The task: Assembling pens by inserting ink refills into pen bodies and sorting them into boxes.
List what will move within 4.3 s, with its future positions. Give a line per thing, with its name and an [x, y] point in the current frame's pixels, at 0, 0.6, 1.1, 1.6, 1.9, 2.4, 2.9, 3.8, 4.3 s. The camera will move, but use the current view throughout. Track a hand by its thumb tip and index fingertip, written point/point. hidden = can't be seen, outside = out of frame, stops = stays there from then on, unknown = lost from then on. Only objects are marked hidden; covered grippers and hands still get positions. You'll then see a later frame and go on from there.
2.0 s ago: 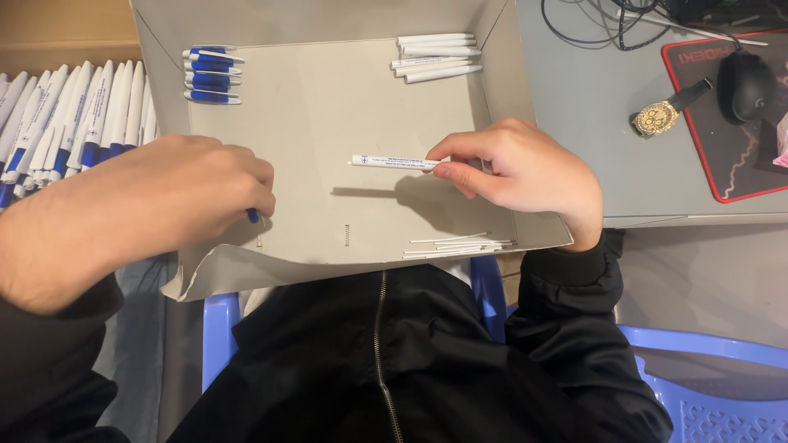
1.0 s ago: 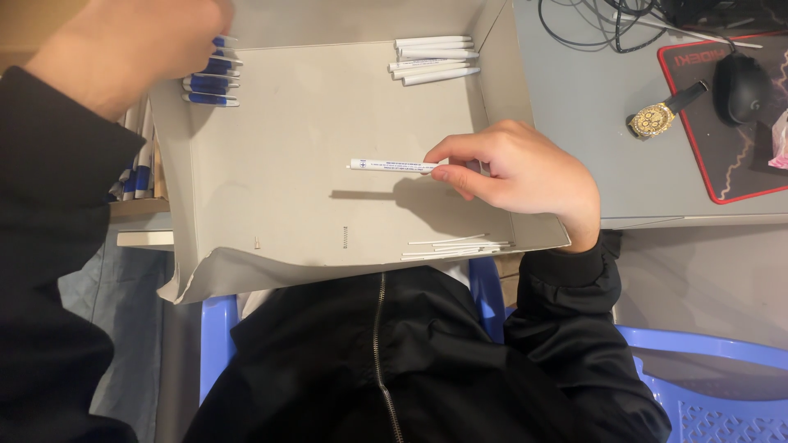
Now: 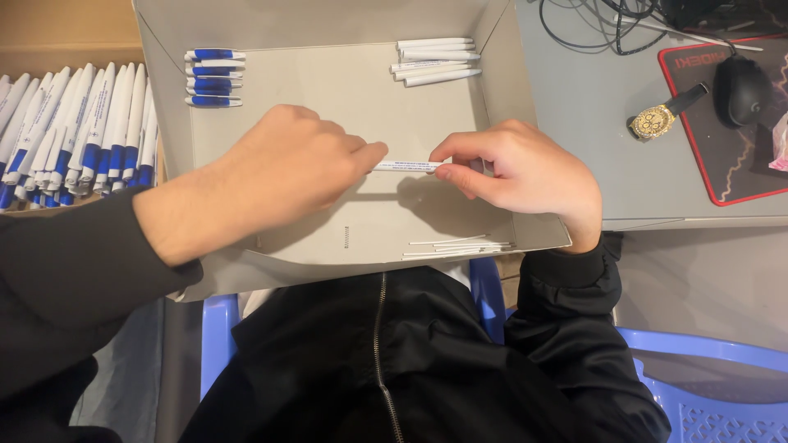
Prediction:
white printed pen barrel: [406, 166] [426, 175] [429, 168] [433, 161] [435, 148] [434, 148] [432, 152] [440, 156] [430, 171]
thin white ink refill: hidden [377, 176] [355, 174] [348, 170] [398, 195] [456, 235] [456, 244] stops
left hand: [323, 158]/[335, 168] [371, 177]/[328, 184] [298, 177]/[278, 190] [296, 175]/[279, 186] [336, 194]/[330, 202] [401, 224]/[395, 225] [423, 220]/[446, 226] [413, 194]/[384, 174] [372, 185]/[376, 199]
right hand: [442, 170]/[436, 177] [441, 179]/[424, 183] [449, 168]/[428, 178] [452, 159]/[427, 168] [454, 151]/[424, 154] [452, 151]/[423, 152] [453, 154]/[425, 154] [443, 159]/[428, 158] [437, 175]/[423, 174]

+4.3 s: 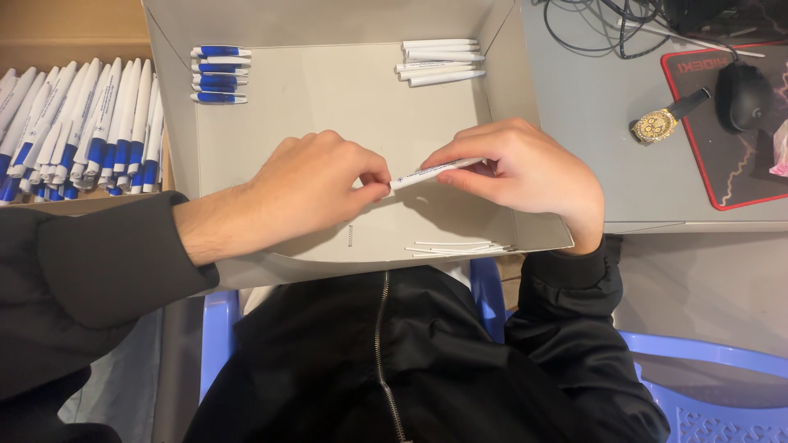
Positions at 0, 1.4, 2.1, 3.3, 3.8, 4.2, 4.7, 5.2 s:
white printed pen barrel: [436, 171] [441, 37] [432, 39] stops
white printed pen barrel: hidden hidden hidden [55, 108] [56, 103] [153, 112] [370, 130] [380, 178]
blue and white pen cap: hidden hidden hidden hidden [21, 151] [68, 155] [152, 163] [286, 176]
left hand: [377, 184]/[381, 198] [290, 175]/[304, 179] [37, 86]/[22, 79] [54, 121]/[40, 116] [42, 117]/[37, 110] unknown
right hand: [442, 175]/[428, 174] [454, 35]/[445, 27] [466, 26]/[472, 37] [446, 109]/[445, 118] [450, 119]/[448, 125] [453, 109]/[450, 113] [403, 163]/[379, 106] [434, 165]/[422, 173]

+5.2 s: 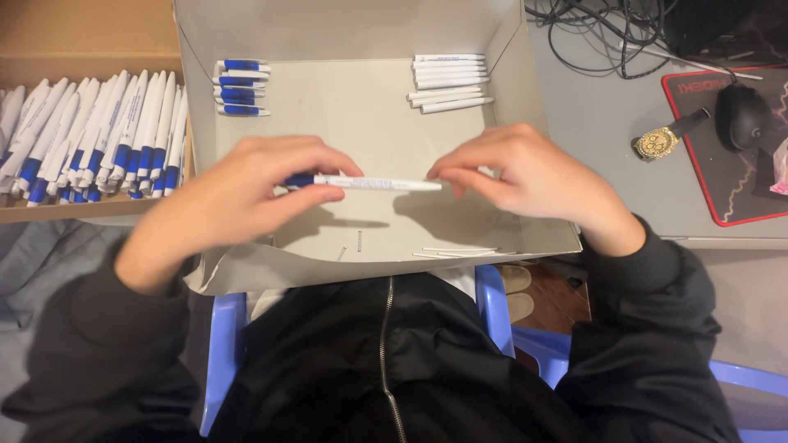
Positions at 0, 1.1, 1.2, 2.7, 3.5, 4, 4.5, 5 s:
white printed pen barrel: [392, 185] [402, 166] [406, 169] [401, 179] [410, 173] stops
blue and white pen cap: [303, 181] [336, 166] [341, 170] [340, 189] [346, 182] stops
left hand: [336, 197]/[360, 181] [320, 179]/[331, 161] [329, 177]/[336, 172] [340, 198]/[351, 193] [331, 188]/[344, 177] [338, 196]/[349, 166] [332, 192]/[343, 180] [342, 198]/[347, 172]
right hand: [444, 173]/[431, 181] [450, 170]/[454, 186] [448, 175]/[456, 189] [459, 163]/[477, 196] [456, 166]/[455, 187] [456, 164]/[454, 184] [456, 161]/[463, 190] [457, 165]/[454, 185]

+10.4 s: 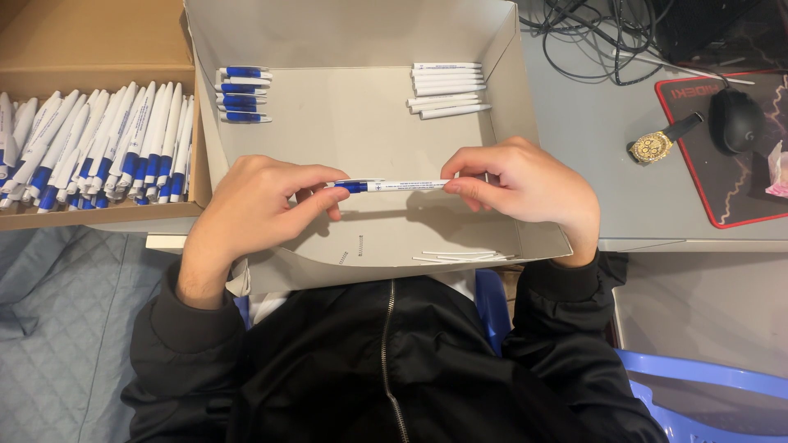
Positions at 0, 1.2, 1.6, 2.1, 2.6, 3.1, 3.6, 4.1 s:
white printed pen barrel: [415, 186] [421, 163] [422, 165] [420, 167] stops
blue and white pen cap: [352, 186] [328, 150] [318, 161] [268, 220] [271, 209] [253, 70] [252, 76] [245, 80]
left hand: [336, 191]/[352, 190] [319, 163]/[322, 147] [298, 164]/[313, 159] [227, 199]/[266, 222] [236, 205]/[264, 216] [206, 59]/[230, 58] [199, 56]/[208, 76] [341, 156]/[352, 119]
right hand: [455, 184]/[448, 192] [457, 171]/[455, 174] stops

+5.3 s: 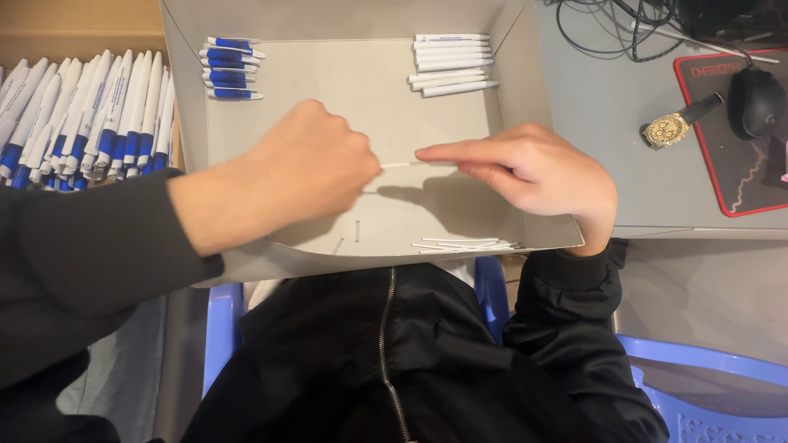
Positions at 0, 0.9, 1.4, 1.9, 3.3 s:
white printed pen barrel: [453, 159] [479, 153] [479, 148] [479, 143] [458, 166]
thin white ink refill: [396, 165] [354, 217] [419, 203] [479, 232] hidden
left hand: [340, 169]/[330, 186] [331, 200]/[294, 197] [358, 193]/[348, 207] [423, 209]/[412, 222] [406, 188]/[402, 209]
right hand: [483, 160]/[427, 155] [465, 158]/[438, 148] [467, 151]/[440, 137] [467, 145]/[440, 128] [452, 174]/[441, 174]

